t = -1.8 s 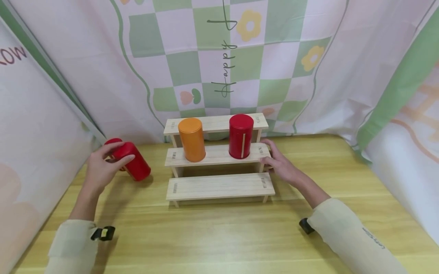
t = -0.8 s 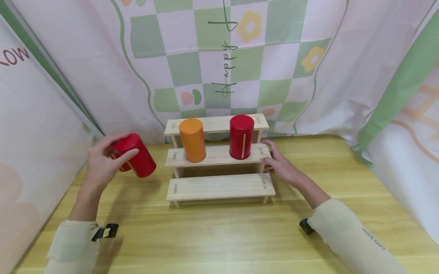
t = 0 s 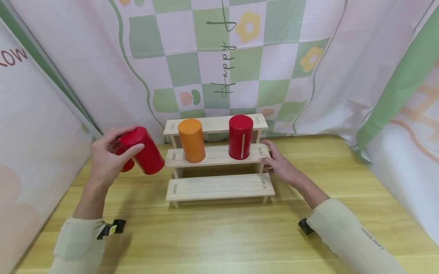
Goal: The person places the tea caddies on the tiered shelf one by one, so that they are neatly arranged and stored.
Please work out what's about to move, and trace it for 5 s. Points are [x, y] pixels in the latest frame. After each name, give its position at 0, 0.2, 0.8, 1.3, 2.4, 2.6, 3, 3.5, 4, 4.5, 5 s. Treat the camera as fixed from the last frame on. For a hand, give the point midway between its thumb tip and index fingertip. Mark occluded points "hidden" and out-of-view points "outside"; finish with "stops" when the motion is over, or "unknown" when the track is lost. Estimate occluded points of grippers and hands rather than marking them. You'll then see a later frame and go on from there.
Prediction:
red cylindrical tea caddy: [145, 151] [147, 150] [158, 152] [165, 155] [189, 163] [193, 164] [199, 165] [210, 167] [221, 172] [231, 175] [238, 174]
left hand: [147, 135] [150, 135] [161, 138] [168, 141] [196, 149] [200, 150] [208, 152] [221, 155] [232, 160] [243, 165] [251, 165]

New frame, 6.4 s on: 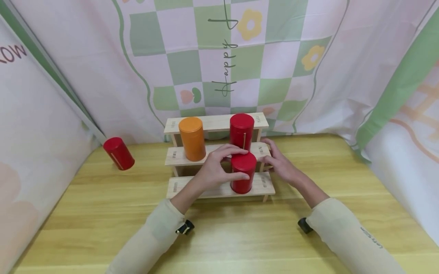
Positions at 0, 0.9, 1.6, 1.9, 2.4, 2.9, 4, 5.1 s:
left hand: [257, 163] [248, 163] [227, 166] [218, 166] [201, 164] [187, 155] [157, 148] [126, 143]

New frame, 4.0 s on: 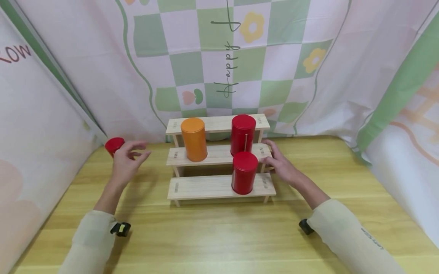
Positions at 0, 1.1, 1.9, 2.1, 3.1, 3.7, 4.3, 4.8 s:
red cylindrical tea caddy: [118, 151] [121, 153] [122, 154] [122, 154] [127, 154] [131, 153] [134, 152] [137, 149]
left hand: [158, 148] [128, 143] [125, 143] [125, 143] [130, 145] [134, 143] [138, 142] [140, 138]

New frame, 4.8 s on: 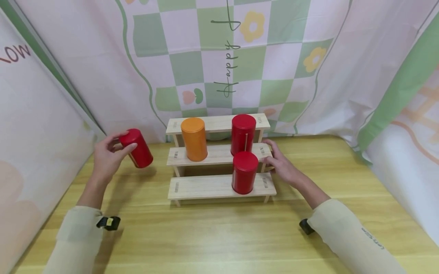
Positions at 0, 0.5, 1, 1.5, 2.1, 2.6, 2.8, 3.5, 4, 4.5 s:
red cylindrical tea caddy: [137, 148] [140, 145] [142, 142] [144, 143] [150, 144] [162, 151] [168, 155] [186, 167] [195, 174] [196, 175]
left hand: [141, 138] [141, 133] [142, 129] [145, 129] [151, 132] [162, 139] [169, 142] [190, 157] [200, 166] [203, 169]

